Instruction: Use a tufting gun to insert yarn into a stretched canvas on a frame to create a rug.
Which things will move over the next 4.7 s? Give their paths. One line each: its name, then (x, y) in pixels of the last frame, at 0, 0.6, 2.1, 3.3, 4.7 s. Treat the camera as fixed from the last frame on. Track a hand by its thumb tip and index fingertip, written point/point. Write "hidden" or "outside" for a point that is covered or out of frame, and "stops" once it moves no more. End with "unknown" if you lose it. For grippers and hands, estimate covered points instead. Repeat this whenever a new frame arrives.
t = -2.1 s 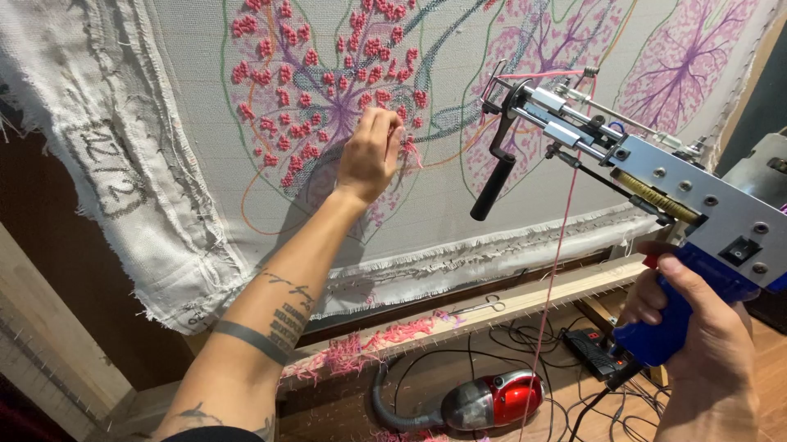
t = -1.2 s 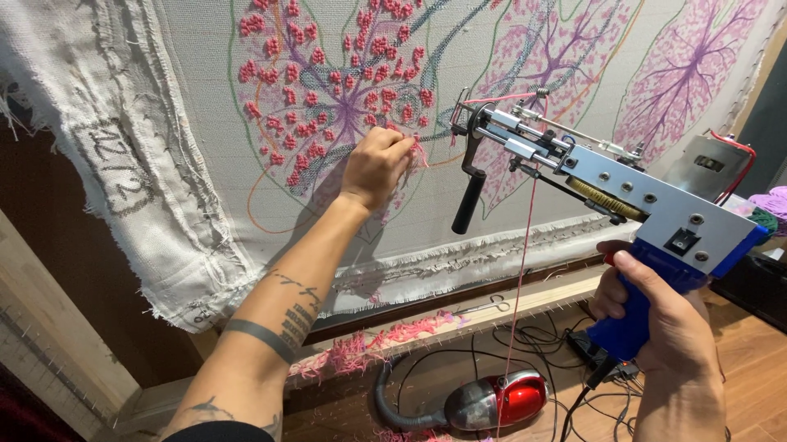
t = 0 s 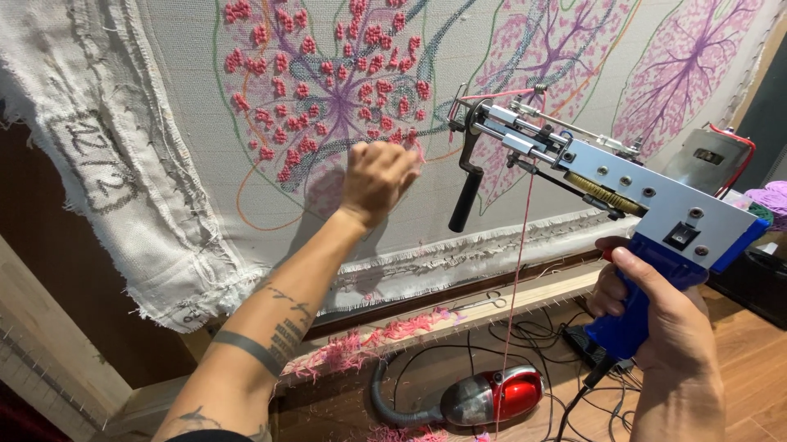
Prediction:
blue and silver tufting gun: (632, 193) (633, 195) (635, 193) (632, 196) (552, 234)
left hand: (421, 164)/(414, 153) (422, 156)/(404, 152) (416, 128)/(413, 131) (417, 176)/(416, 160) (439, 244)/(450, 249)
right hand: (622, 254)/(612, 246) (623, 257)/(605, 247) (626, 257)/(612, 247) (627, 259)/(607, 248) (574, 294)/(551, 280)

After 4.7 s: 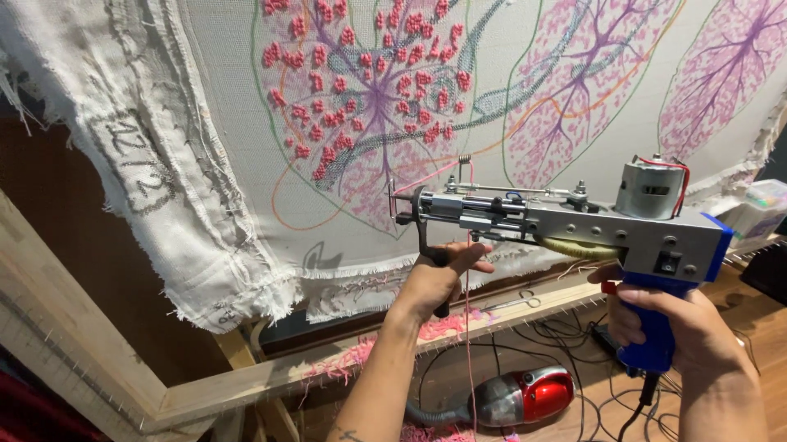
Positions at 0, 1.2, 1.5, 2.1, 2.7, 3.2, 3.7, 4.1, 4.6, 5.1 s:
blue and silver tufting gun: (605, 233) (634, 211) (639, 206) (621, 203) (566, 187) (568, 181) (645, 207) (690, 225) (731, 244) outside
left hand: (481, 244)/(489, 248) (483, 241)/(487, 234) (481, 239)/(486, 242) (472, 235)/(481, 240) (447, 221)/(446, 200) (441, 214)/(444, 192) (489, 230)/(496, 218) (520, 253)/(534, 240) (535, 265)/(560, 249) (593, 282)/(600, 282)
right hand: (629, 297)/(600, 282) (643, 277)/(627, 262) (646, 275)/(632, 259) (627, 270)/(616, 258) (557, 242)/(562, 239) (561, 236)/(560, 229) (650, 272)/(634, 255) (699, 300)/(676, 275) (741, 318)/(716, 295) outside/(768, 293)

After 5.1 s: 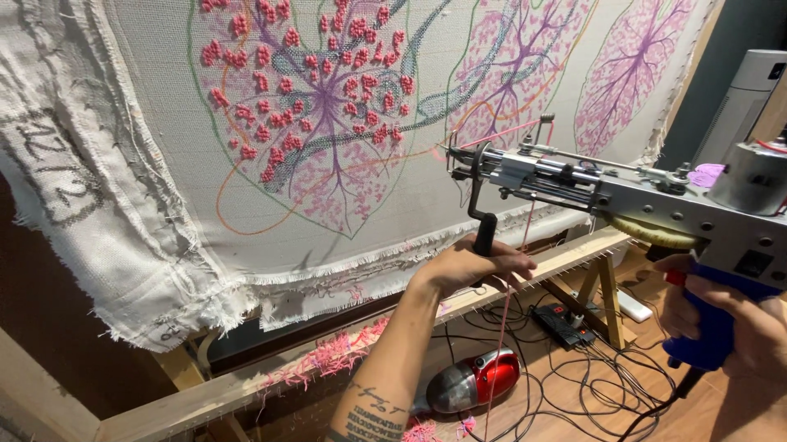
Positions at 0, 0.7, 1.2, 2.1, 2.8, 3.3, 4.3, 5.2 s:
blue and silver tufting gun: (679, 222) (663, 212) (652, 214) (651, 208) (654, 206) (634, 208) (546, 198) (551, 196)
left hand: (524, 263)/(531, 264) (515, 269)/(516, 268) (509, 253)/(521, 251) (395, 147)/(396, 153) (391, 129)/(389, 140) (407, 157)/(395, 125) (463, 215)/(464, 215) (468, 206)/(463, 214)
right hand: (694, 286)/(656, 261) (680, 276)/(651, 264) (667, 279)/(644, 264) (664, 268)/(651, 254) (669, 271)/(658, 254) (648, 271)/(632, 259) (561, 255)/(557, 248) (563, 250)/(556, 248)

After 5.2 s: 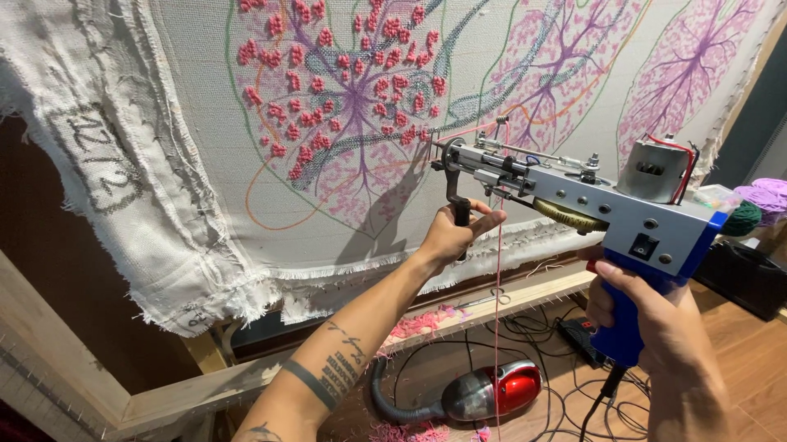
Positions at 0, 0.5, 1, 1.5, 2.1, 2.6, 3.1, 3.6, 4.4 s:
blue and silver tufting gun: (593, 207) (568, 198) (538, 182) (534, 185) (542, 180) (552, 190) (614, 208) (678, 195) (674, 204)
left hand: (501, 214)/(494, 222) (492, 208)/(480, 204) (487, 193)/(455, 186) (482, 195)/(454, 185) (489, 195)/(450, 184) (482, 194)/(482, 195) (508, 209)/(515, 215) (523, 171)/(503, 198) (468, 206)/(475, 185)
right hand: (604, 267)/(597, 265) (579, 261)/(581, 247) (542, 239)/(548, 248) (551, 236)/(551, 210) (537, 241)/(533, 240) (554, 258)/(544, 232) (618, 275)/(611, 263) (671, 265)/(643, 242) (681, 277)/(662, 257)

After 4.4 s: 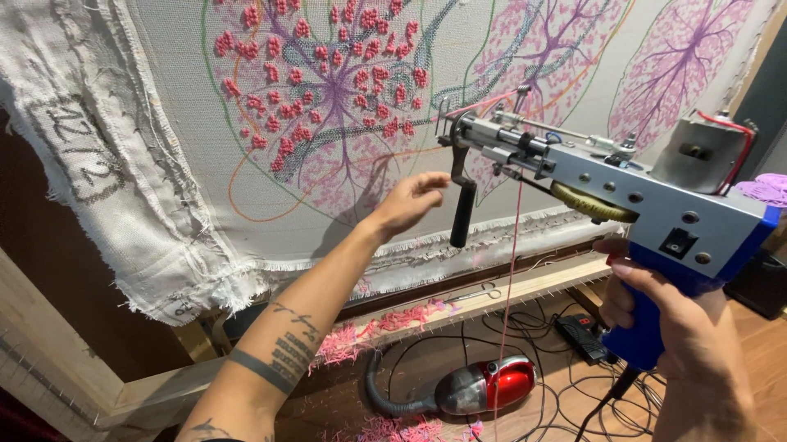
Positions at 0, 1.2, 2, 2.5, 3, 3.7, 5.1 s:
blue and silver tufting gun: (621, 195) (584, 200) (558, 212) (489, 210) (498, 206) (608, 202) (491, 201)
left hand: (440, 199)/(450, 179) (488, 213)/(493, 217) (476, 215)/(485, 223) (443, 207)/(446, 210) (435, 200)/(443, 201) (496, 231)/(502, 237) (440, 197)/(442, 198)
right hand: (625, 267)/(612, 248) (589, 270)/(579, 257) (573, 280)/(565, 266) (488, 271)/(485, 262) (493, 263)/(491, 258) (621, 270)/(615, 275) (490, 259)/(488, 258)

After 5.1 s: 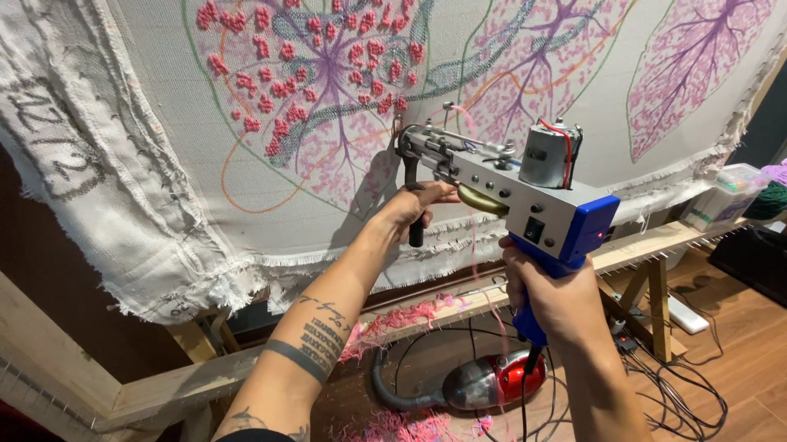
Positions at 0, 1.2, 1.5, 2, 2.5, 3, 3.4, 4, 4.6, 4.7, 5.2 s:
blue and silver tufting gun: (507, 192) (598, 196) (580, 192) (514, 184) (524, 181) (624, 192) (593, 194) (530, 187) (577, 195) (583, 196) (562, 192)
left hand: (450, 187)/(451, 188) (495, 220)/(503, 227) (483, 217)/(491, 223) (457, 190)/(454, 193) (459, 189)/(460, 186) (500, 215)/(510, 223) (490, 234)/(495, 239) (471, 200)/(472, 214) (490, 209)/(492, 219) (494, 210)/(495, 221) (484, 202)/(484, 213)
right hand: (508, 256)/(506, 254) (617, 273)/(603, 254) (600, 266)/(587, 252) (522, 250)/(521, 246) (530, 251)/(530, 247) (644, 271)/(619, 248) (617, 270)/(605, 251) (547, 258)/(540, 246) (602, 267)/(594, 260) (604, 269)/(595, 251) (587, 266)/(580, 246)

